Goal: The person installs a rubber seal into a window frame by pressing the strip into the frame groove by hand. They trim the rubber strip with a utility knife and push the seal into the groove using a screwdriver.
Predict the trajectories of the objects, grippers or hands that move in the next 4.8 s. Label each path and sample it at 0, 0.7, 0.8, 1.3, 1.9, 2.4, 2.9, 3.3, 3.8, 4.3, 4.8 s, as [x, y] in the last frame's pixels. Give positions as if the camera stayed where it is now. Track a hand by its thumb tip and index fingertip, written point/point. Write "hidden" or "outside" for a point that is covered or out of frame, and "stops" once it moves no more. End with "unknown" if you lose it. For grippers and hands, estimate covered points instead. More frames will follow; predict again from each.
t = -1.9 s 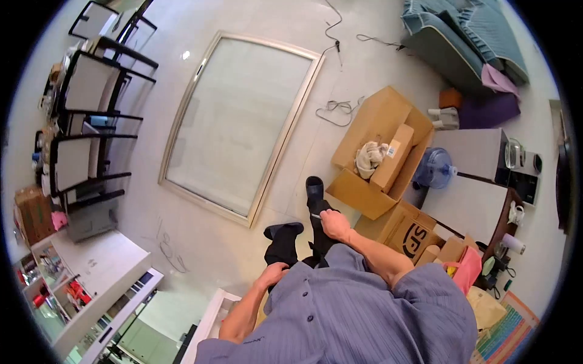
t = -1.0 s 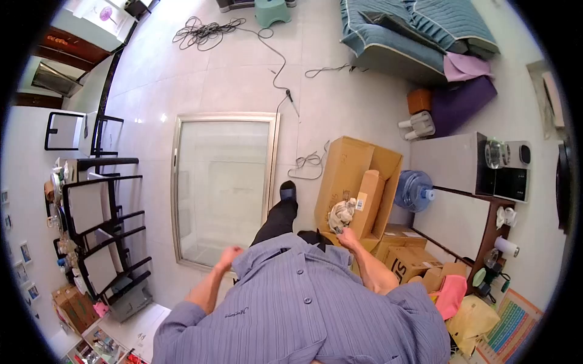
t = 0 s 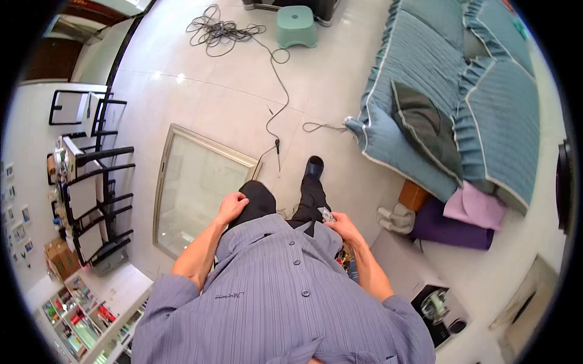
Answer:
utility knife: [326, 215] [336, 115] [317, 89] [225, 81] [213, 121] [249, 158] [255, 161] [259, 161] stops
long black rubber seal strip: [269, 126] [269, 126] [269, 126] [269, 126] [269, 126] [264, 157] [262, 159] [261, 161] [261, 162] [265, 150] [263, 154]
left hand: [247, 200]/[245, 200] [266, 140]/[263, 143] [262, 138]/[260, 143] [239, 134]/[245, 137] [248, 147]/[253, 145] [258, 160]/[262, 162] [258, 160]/[258, 159] [259, 162]/[258, 161] [259, 161]/[259, 160] [259, 163]/[260, 162] [260, 166]/[262, 166]
right hand: [326, 224]/[325, 222] [327, 118]/[323, 116] [306, 94]/[304, 92] [208, 88]/[214, 90] [206, 126]/[207, 120] [245, 159]/[244, 158] [251, 162]/[249, 162] stops

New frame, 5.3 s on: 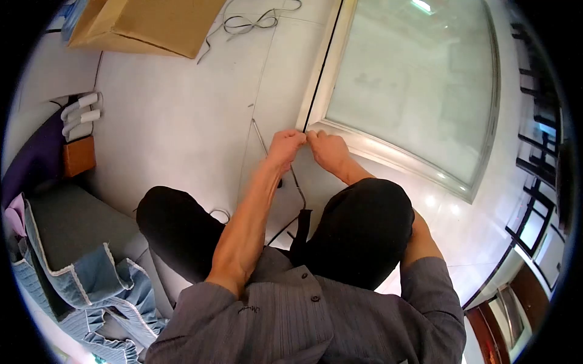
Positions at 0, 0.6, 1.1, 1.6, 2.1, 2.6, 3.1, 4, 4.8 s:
utility knife: [314, 139] [324, 142] [325, 167] [313, 174] [319, 172] stops
black-handled screwdriver: [263, 144] [263, 144] [263, 144] [269, 162] [317, 149] [372, 145] [448, 29] [365, 59] [334, 43]
long black rubber seal strip: [295, 178] [238, 132] [222, 132] [207, 90] stops
small metal screw: [251, 105] [251, 105] [251, 105] [251, 105] [251, 105] [253, 102] outside [331, 51] [325, 54]
left hand: [305, 137]/[302, 142] [241, 135]/[242, 137] [226, 135]/[216, 130] [265, 144]/[258, 147] [293, 123]/[295, 130] [252, 106]/[251, 102] [224, 2]/[227, 0] [327, 43]/[330, 46] [323, 46]/[326, 53]
right hand: [316, 148]/[315, 142] [321, 149]/[330, 146] [325, 173]/[331, 169] [316, 176]/[319, 171] [311, 154]/[309, 154] [363, 156]/[360, 155] [443, 52]/[434, 48] [380, 93]/[378, 78] [354, 77]/[360, 65]

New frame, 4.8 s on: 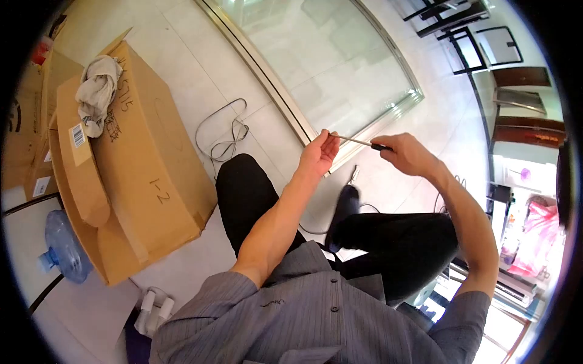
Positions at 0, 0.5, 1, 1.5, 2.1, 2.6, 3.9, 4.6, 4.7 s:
black-handled screwdriver: [366, 144] [338, 146] [335, 140] [327, 137] [325, 135] [323, 132] [307, 120] hidden hidden
small metal screw: [328, 134] [310, 141] [311, 134] [309, 131] [308, 129] [308, 128] [295, 127] hidden hidden
left hand: [323, 130]/[327, 133] [306, 139]/[310, 141] [307, 130]/[311, 132] [306, 128]/[310, 126] [305, 126]/[309, 125] [305, 126]/[308, 125] [294, 132]/[292, 126] [311, 116]/[307, 110] [311, 117]/[307, 111]
right hand: [386, 153]/[376, 142] [353, 150]/[346, 144] [348, 144]/[343, 138] [342, 146]/[339, 140] [340, 142]/[336, 136] [338, 138]/[335, 133] [319, 115]/[320, 116] [302, 115]/[300, 113] [299, 108]/[297, 103]

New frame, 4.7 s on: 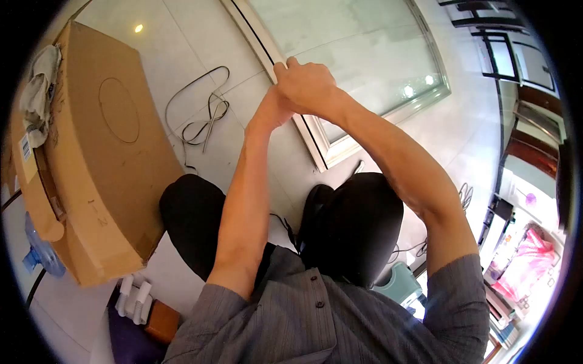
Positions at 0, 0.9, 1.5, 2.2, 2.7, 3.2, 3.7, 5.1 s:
left hand: [308, 101]/[304, 91] [314, 102]/[312, 97] [308, 103]/[309, 100] [311, 109]/[312, 108] [309, 98]/[316, 97] stops
right hand: [291, 88]/[289, 81] [265, 41]/outside [322, 110]/[319, 101] [325, 105]/[322, 102] [334, 102]/[336, 99] [322, 100]/[317, 92] [322, 99]/[324, 96] [326, 105]/[327, 101]

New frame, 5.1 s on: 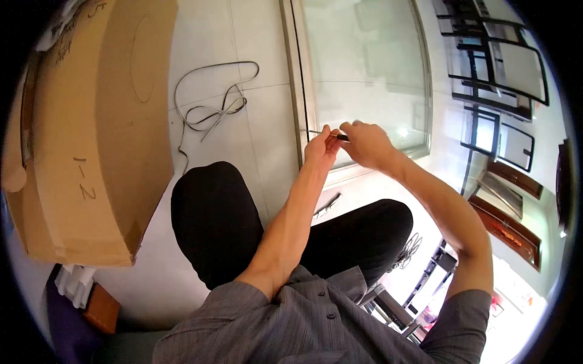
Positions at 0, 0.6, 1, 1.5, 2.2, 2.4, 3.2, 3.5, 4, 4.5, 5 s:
right hand: [350, 142]/[349, 138] [355, 149]/[348, 136] [351, 147]/[350, 141] [344, 141]/[338, 132] [342, 137]/[340, 137] [343, 144]/[343, 131] [347, 155]/[340, 137] [344, 139]/[337, 125] [342, 147]/[339, 147] [343, 146]/[340, 141] [343, 139]/[341, 140]

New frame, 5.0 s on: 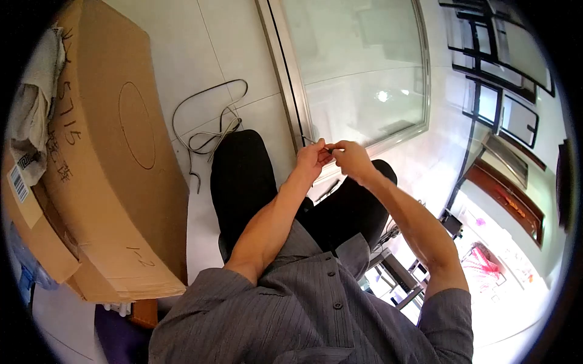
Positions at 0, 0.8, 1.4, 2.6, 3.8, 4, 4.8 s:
black-handled screwdriver: [326, 149] [326, 149] [326, 145] [319, 150] [323, 150] [320, 148] [308, 140]
right hand: [334, 153]/[332, 150] [334, 160]/[329, 154] [335, 145]/[334, 140] [334, 169]/[331, 158] [328, 155]/[325, 154] [332, 160]/[332, 150] [328, 156]/[329, 149]

